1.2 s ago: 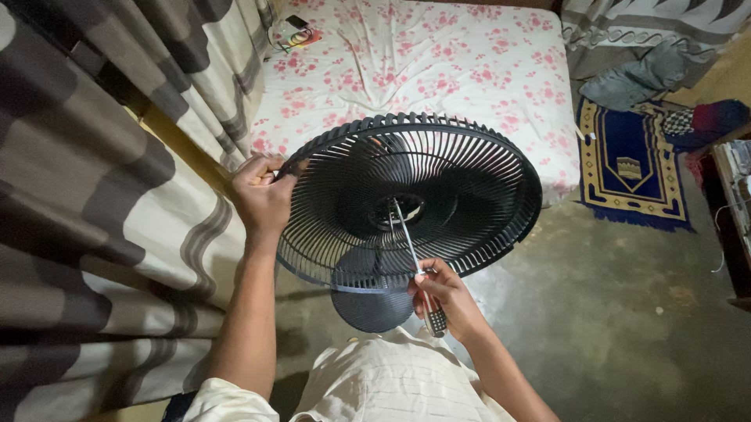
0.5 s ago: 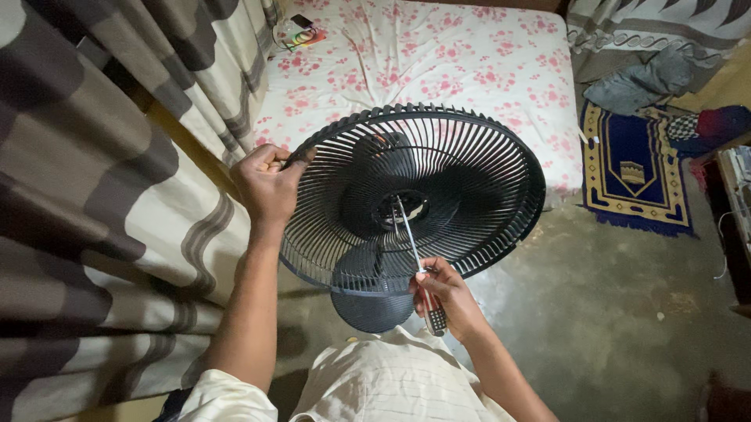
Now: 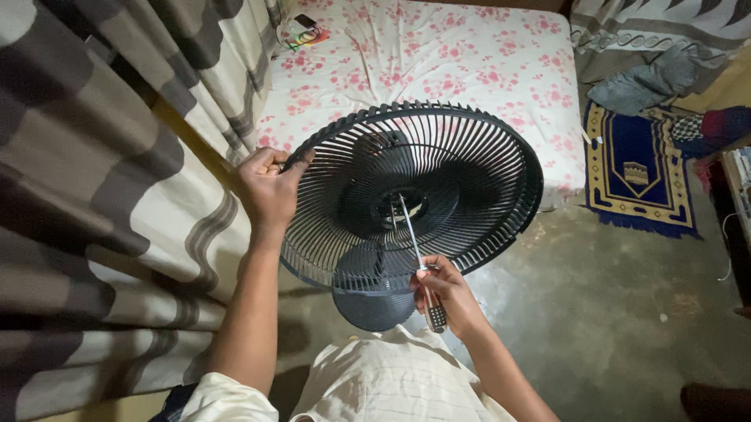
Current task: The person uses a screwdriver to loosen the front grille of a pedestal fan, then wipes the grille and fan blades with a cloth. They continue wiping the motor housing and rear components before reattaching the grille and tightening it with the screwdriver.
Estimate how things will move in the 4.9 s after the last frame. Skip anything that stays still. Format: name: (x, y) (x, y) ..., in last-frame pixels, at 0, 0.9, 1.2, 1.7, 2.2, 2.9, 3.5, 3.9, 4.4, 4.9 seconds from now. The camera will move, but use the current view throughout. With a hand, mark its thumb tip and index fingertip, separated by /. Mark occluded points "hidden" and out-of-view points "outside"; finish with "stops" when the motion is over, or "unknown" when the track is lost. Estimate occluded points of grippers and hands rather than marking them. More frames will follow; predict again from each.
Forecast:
red-handled screwdriver: (421, 265) (420, 265) (418, 265) (416, 260) (414, 256) (414, 256) (415, 253) (410, 251) (404, 245) (404, 246)
right hand: (421, 271)/(419, 266) (420, 272)/(418, 267) (418, 273)/(416, 269) (414, 267)/(413, 261) (414, 263)/(412, 258) (413, 263)/(411, 258) (412, 258)/(412, 255) (410, 256)/(413, 256) (413, 246)/(398, 250) (408, 248)/(406, 253)

